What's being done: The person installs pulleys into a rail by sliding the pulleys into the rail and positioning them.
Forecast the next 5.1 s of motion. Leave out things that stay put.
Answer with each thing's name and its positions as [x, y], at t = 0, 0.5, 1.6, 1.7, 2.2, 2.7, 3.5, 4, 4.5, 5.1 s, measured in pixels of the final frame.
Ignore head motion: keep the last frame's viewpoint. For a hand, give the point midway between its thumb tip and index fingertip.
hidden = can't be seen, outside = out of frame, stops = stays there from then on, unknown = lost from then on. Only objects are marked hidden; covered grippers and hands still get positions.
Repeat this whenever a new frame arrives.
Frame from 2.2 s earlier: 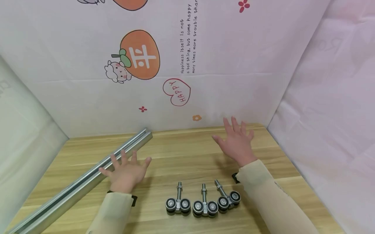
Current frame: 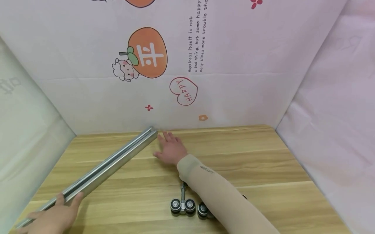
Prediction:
silver metal rail: [93, 179] [93, 179] [93, 179] [93, 179] [93, 179] [91, 177] [97, 176] [103, 176] [104, 176] [116, 170]

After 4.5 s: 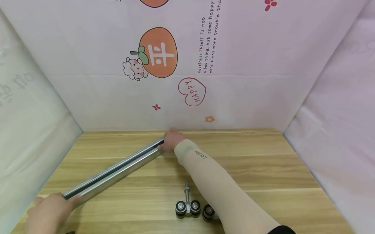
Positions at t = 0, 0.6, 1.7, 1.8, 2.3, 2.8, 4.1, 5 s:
silver metal rail: [111, 174] [123, 168] [149, 155] [150, 155] [158, 152] [164, 152] [166, 154] [167, 155]
right hand: [167, 145] [175, 144] [197, 140] [199, 141] [205, 143] [211, 149] [215, 153] [216, 153]

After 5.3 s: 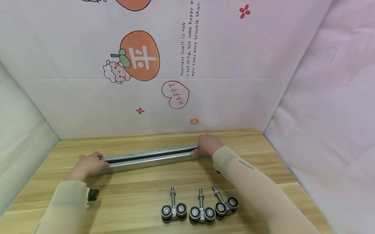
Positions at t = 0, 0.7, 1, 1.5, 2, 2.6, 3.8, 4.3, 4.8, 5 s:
right hand: [200, 154] [200, 154] [202, 152] [217, 156] [224, 177] [220, 189] [219, 191] [220, 190] [223, 187] [224, 185]

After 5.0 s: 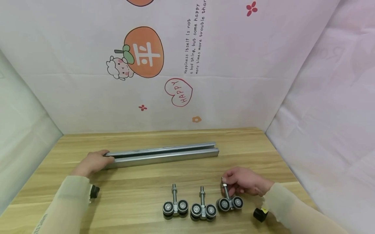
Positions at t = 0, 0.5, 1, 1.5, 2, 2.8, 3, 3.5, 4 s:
four-wheel pulley with bolt: [229, 201] [231, 193] [232, 188] [231, 179] [231, 178] [231, 177] [232, 177] [236, 172] [240, 167]
right hand: [226, 183] [231, 176] [233, 172] [235, 166] [238, 171] [235, 169] [235, 168] [240, 163] [244, 158]

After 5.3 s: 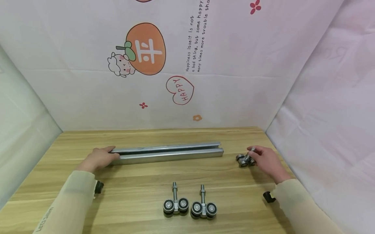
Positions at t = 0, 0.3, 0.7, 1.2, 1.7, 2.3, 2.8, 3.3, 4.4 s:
silver metal rail: [163, 153] [163, 153] [165, 153] [168, 154] stops
four-wheel pulley with bolt: [246, 159] [247, 158] [246, 156] [246, 154] [246, 152] [245, 151] [239, 152] [237, 151] [235, 151]
left hand: [121, 151] [121, 151] [123, 151] [126, 151] stops
right hand: [252, 150] [253, 149] [253, 148] [253, 145] [253, 143] [251, 143] [246, 142] [244, 142] [240, 142]

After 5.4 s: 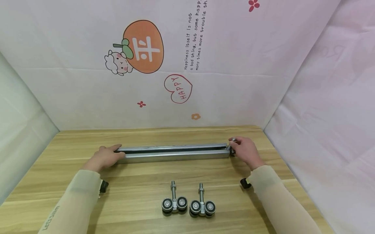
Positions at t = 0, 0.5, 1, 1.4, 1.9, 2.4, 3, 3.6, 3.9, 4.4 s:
four-wheel pulley with bolt: [229, 149] [228, 149] [227, 148] [225, 148] [225, 148] [219, 148] [216, 148] [215, 148] [211, 148] [207, 148]
right hand: [233, 141] [232, 143] [230, 143] [229, 142] [228, 141] [222, 142] [218, 139] [218, 141] [214, 142] [209, 144]

